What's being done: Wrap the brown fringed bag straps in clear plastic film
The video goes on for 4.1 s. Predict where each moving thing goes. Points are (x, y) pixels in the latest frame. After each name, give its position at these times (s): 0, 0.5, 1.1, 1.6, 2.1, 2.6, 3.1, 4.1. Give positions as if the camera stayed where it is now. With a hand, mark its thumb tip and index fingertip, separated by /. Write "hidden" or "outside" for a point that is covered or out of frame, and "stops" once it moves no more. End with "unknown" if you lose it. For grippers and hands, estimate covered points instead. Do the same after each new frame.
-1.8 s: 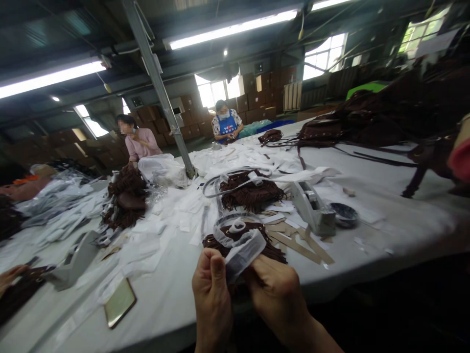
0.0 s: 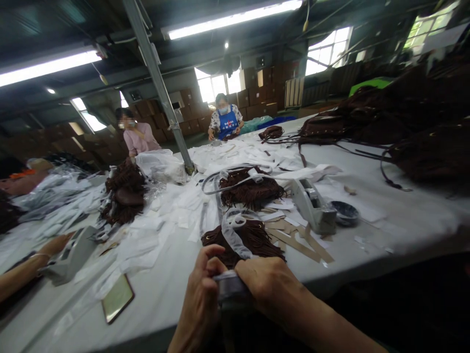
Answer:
brown fringed bag: (248, 243) (248, 243) (263, 276) (254, 259) (251, 247) stops
plastic-wrapped bag strap: (228, 283) (201, 264) (190, 83) (207, 140) (196, 161) (213, 204) (205, 216) (215, 187)
left hand: (216, 274)/(226, 258) (199, 268)/(196, 230) (144, 8)/(151, 51) (209, 102)/(202, 116) (167, 123)/(180, 148) (223, 165)/(226, 169) (218, 196)/(219, 187) (214, 162)/(211, 167)
right hand: (227, 286)/(238, 286) (215, 255)/(223, 251) (172, 110)/(195, 112) (197, 158)/(206, 148) (207, 159)/(217, 172) (222, 191)/(226, 178) (239, 184)/(247, 175) (208, 197)/(211, 175)

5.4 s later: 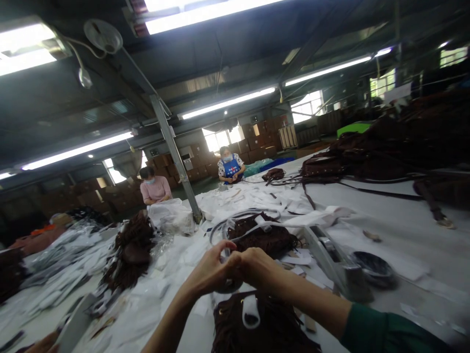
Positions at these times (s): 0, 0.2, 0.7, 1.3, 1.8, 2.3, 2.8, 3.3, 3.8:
plastic-wrapped bag strap: (228, 273) (218, 263) (191, 253) (210, 263) (206, 259) (218, 255) (219, 255) (222, 261) (227, 288)
left hand: (237, 247)/(234, 249) (219, 233)/(216, 239) (186, 227)/(180, 239) (214, 234)/(208, 239) (199, 224)/(197, 235) (220, 238)/(219, 240) (210, 232)/(211, 237) (212, 237)/(215, 242) (232, 274)/(229, 280)
right hand: (229, 269)/(235, 267) (229, 261)/(233, 254) (260, 267)/(260, 271) (230, 245)/(229, 244) (218, 246)/(232, 250) (216, 258)/(220, 248) (217, 257)/(223, 255) (222, 261)/(226, 262) (233, 278)/(232, 274)

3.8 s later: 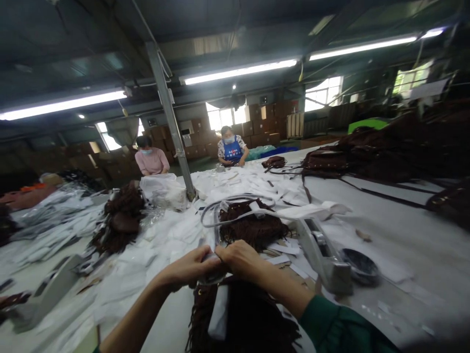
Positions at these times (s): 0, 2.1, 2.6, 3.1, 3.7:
plastic-wrapped bag strap: (213, 270) (214, 289) (213, 286) (214, 286) (211, 279)
cardboard strip: hidden hidden (294, 301) (292, 292) (232, 290)
left hand: (221, 259)/(217, 263) (209, 277)/(207, 283) (207, 277)/(206, 287) (208, 277)/(207, 287) (208, 267)/(207, 279)
right hand: (221, 260)/(220, 256) (241, 303)/(234, 306) (295, 308)/(295, 297) (301, 295)/(296, 300) (246, 293)/(245, 304)

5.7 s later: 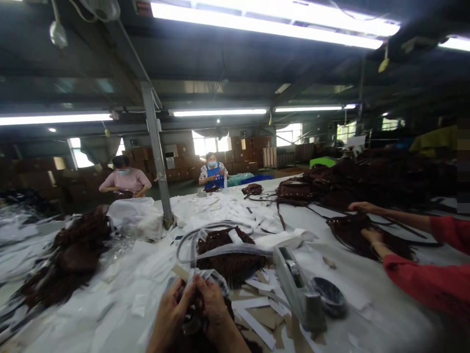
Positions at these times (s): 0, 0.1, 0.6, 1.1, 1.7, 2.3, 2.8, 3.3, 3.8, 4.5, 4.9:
plastic-wrapped bag strap: (195, 302) (193, 297) (189, 294) (174, 301) (172, 332) outside outside outside (177, 350) outside outside
cardboard strip: (181, 275) (179, 274) (174, 279) (169, 296) (174, 303) (170, 312) (168, 324) (184, 345) (174, 327) (176, 333) (172, 336)
left hand: (195, 284)/(193, 287) (193, 280)/(191, 289) (182, 283)/(182, 298) (171, 294)/(175, 303) (175, 325)/(183, 326) (171, 329)/(176, 332) (168, 318)/(166, 339) (176, 325)/(171, 349) (175, 349)/outside (173, 327)/(179, 337) unknown
right hand: (198, 273)/(195, 291) (195, 272)/(193, 291) (185, 294)/(186, 303) (178, 327)/(179, 303) (180, 305)/(178, 308) (184, 330)/(173, 320) (176, 346)/(164, 333) outside/(174, 346) (187, 346)/(177, 331) (187, 325)/(171, 332) (185, 335)/(168, 320)

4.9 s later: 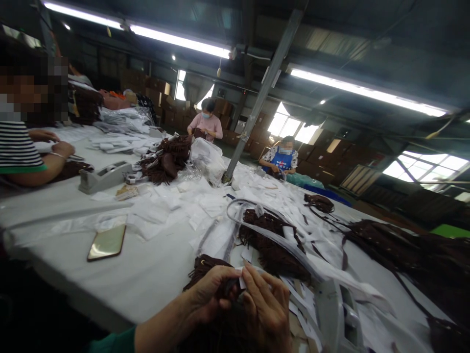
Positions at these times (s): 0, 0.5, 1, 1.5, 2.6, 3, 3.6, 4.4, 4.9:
plastic-wrapped bag strap: (235, 292) (242, 296) (243, 299) (243, 308) (237, 312) (237, 310) (234, 306) (230, 300) (232, 301)
cardboard strip: (242, 281) (242, 272) (243, 279) (238, 289) (233, 293) (234, 292) (238, 299) (232, 296) (235, 294)
right hand: (250, 290)/(245, 269) (252, 275)/(246, 271) (252, 282)/(247, 272) outside outside outside (242, 307)/(238, 321) (236, 309)/(231, 321) (237, 303)/(232, 310)

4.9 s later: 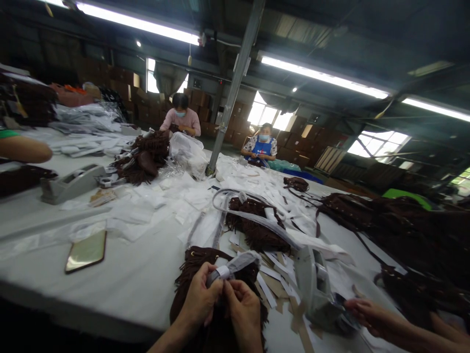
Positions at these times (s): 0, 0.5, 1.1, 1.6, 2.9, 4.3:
plastic-wrapped bag strap: (220, 277) (222, 283) (230, 284) (245, 281) (241, 281) (241, 281)
plastic-wrapped bag strap: (194, 229) (194, 229) (194, 229) (194, 229) (230, 261) (221, 233)
left hand: (223, 278)/(220, 274) (225, 281)/(222, 278) (231, 292)/(225, 268) (187, 237)/(180, 236) (213, 261)/(210, 271) (196, 248)/(205, 248)
right hand: (225, 279)/(222, 286) (228, 284)/(230, 276) (232, 281)/(229, 263) (258, 275)/(244, 261) (246, 244)/(241, 247) (221, 214)/(228, 209)

